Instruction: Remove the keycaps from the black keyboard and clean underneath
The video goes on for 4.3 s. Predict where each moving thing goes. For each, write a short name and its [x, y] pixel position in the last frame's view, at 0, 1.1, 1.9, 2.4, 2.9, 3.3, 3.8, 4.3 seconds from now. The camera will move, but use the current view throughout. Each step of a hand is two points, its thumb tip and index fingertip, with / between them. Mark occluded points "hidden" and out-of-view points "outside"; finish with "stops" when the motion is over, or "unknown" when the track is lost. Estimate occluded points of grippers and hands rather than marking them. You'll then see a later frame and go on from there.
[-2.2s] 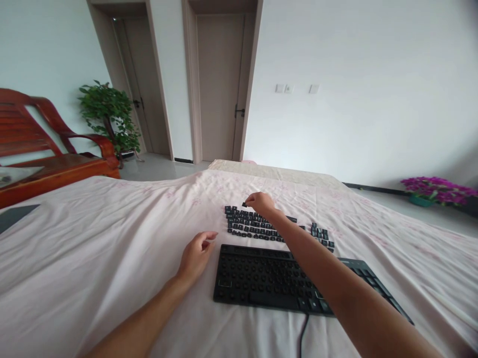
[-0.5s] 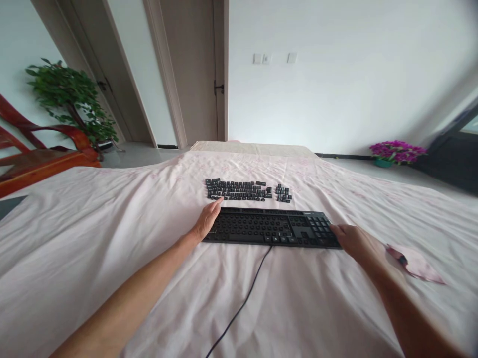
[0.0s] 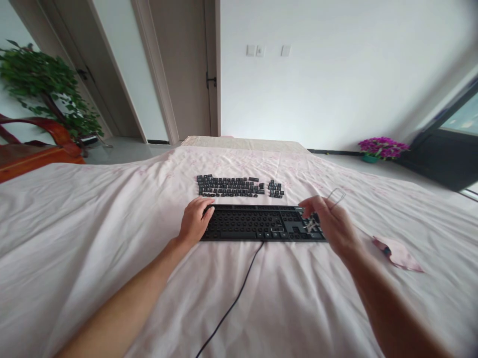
wire keycap puller: [323, 209] [242, 211] [241, 214] [258, 218] [260, 223] [254, 215] [252, 224] [247, 214]
left hand: [213, 208]/[216, 200] [226, 226]/[232, 224] [232, 238]/[235, 232] [241, 235]/[240, 235] [240, 235]/[238, 234] [241, 235]/[240, 235] [239, 232]/[239, 234] [238, 232]/[238, 233]
right hand: [314, 197]/[302, 209] [235, 222]/[235, 230] [229, 225]/[233, 233] [242, 218]/[242, 231] [241, 219]/[242, 235] [237, 216]/[240, 233] [235, 221]/[240, 235] [236, 214]/[238, 229]

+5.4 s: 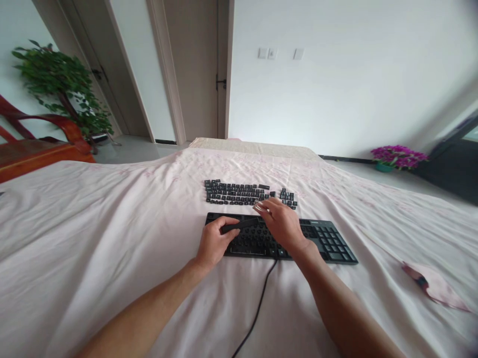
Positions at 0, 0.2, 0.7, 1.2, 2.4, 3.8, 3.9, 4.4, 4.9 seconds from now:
wire keycap puller: [261, 208] [257, 216] hidden hidden hidden hidden hidden hidden hidden
black spacebar keycap: [243, 225] [236, 224] [238, 180] [233, 179] stops
left hand: [238, 230]/[238, 223] [236, 228]/[237, 222] [197, 200]/[202, 199] [202, 203]/[205, 200] [205, 205]/[207, 202] [209, 213]/[213, 211] [209, 213]/[213, 210] [228, 229]/[224, 209] [230, 252]/[233, 224]
right hand: [258, 207]/[257, 210] [251, 219]/[252, 222] [250, 179]/[251, 181] [242, 177]/[243, 178] [269, 184]/[269, 188] [336, 228]/[337, 237] [334, 228]/[336, 237] stops

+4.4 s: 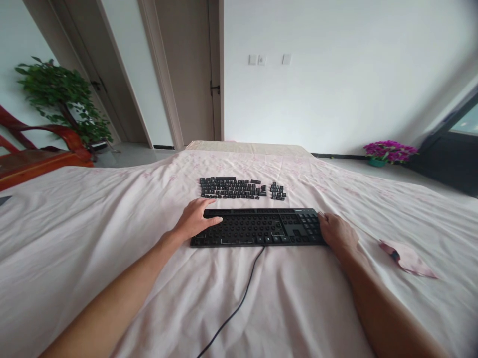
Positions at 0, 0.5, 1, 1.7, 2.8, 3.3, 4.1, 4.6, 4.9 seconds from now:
wire keycap puller: hidden hidden [339, 208] [272, 230] [280, 221] [285, 217] [278, 224] [285, 227] [281, 244]
left hand: [219, 217]/[217, 201] [222, 237]/[225, 213] [226, 234]/[227, 214] [256, 247]/[259, 229] [266, 240]/[263, 241] [261, 245]/[264, 235] [263, 242]/[263, 242] [266, 240]/[262, 243] [263, 238]/[259, 244]
right hand: [319, 213]/[320, 222] [317, 213]/[319, 221] [336, 200]/[325, 207] [272, 219]/[273, 226] [262, 222]/[265, 238] [271, 215]/[268, 236] [261, 226]/[263, 241] [267, 224]/[267, 242] [259, 234]/[265, 246]

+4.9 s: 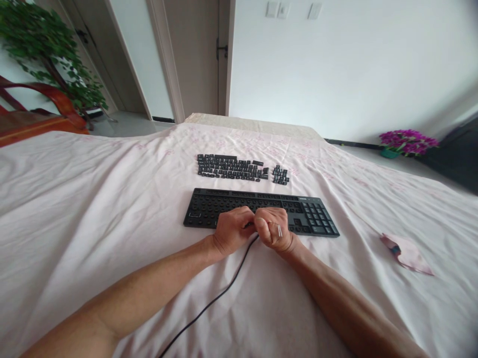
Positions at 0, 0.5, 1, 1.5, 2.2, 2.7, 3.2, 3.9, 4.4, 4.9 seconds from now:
wire keycap puller: [279, 231] [277, 228] [257, 199] [259, 156] hidden hidden [277, 169] [277, 219] [276, 213] [271, 212]
small black keycap: hidden [254, 210] [248, 202] [251, 162] [241, 157] stops
left hand: [260, 222]/[255, 227] [254, 213]/[254, 204] [251, 208]/[245, 194] [212, 179]/[212, 179] [199, 174]/[201, 177] [199, 175]/[201, 178] [198, 176]/[199, 178] [251, 213]/[255, 215] [256, 224]/[256, 224] [258, 229]/[259, 222]
right hand: [256, 218]/[261, 231] [259, 211]/[259, 217] [253, 202]/[253, 204] [252, 162]/[252, 164] [244, 156]/[244, 156] [246, 155]/[245, 155] [272, 150]/[268, 169] [279, 204]/[281, 216] [259, 215]/[266, 223] [255, 208]/[263, 218]

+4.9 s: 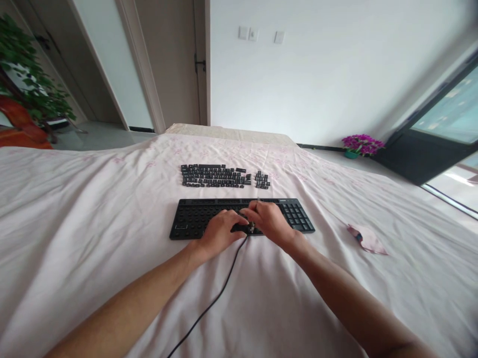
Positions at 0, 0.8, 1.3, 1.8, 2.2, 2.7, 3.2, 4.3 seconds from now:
wire keycap puller: [255, 216] [271, 208] [275, 208] [248, 211] [246, 181] hidden hidden [278, 198]
small black keycap: hidden hidden hidden [242, 209] [235, 189] [232, 162] stops
left hand: [244, 233]/[246, 226] [256, 230]/[252, 230] [255, 229]/[253, 226] [244, 211]/[240, 200] [226, 195]/[226, 188] [187, 179]/[192, 185] [187, 178]/[192, 184] [218, 189]/[221, 193]
right hand: [240, 214]/[248, 222] [259, 207]/[258, 227] [273, 202]/[267, 222] [248, 207]/[244, 209] [242, 188]/[240, 188] [235, 163]/[235, 162] [234, 165]/[233, 164] [273, 186]/[268, 201]

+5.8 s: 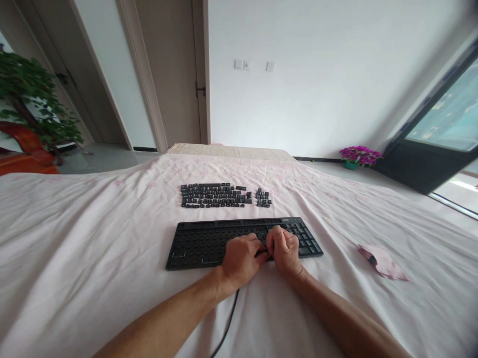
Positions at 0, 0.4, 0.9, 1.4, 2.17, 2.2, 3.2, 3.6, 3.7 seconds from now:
wire keycap puller: [284, 233] [280, 246] [287, 226] [262, 214] [233, 199] [232, 199] [247, 186] [252, 181] [263, 182]
small black keycap: hidden hidden hidden hidden [226, 211] [225, 210] [234, 183] stops
left hand: [269, 254]/[264, 255] [263, 242]/[260, 241] [254, 244]/[258, 235] [260, 239]/[257, 237] [226, 212]/[223, 206] [224, 210]/[222, 206] [208, 214]/[212, 215] stops
right hand: [274, 227]/[271, 250] [263, 236]/[262, 248] [285, 216]/[270, 232] [267, 237]/[259, 247] [230, 209]/[230, 209] [230, 207]/[230, 207] [237, 183]/[235, 182] [248, 168]/[243, 180] [258, 175]/[251, 190]

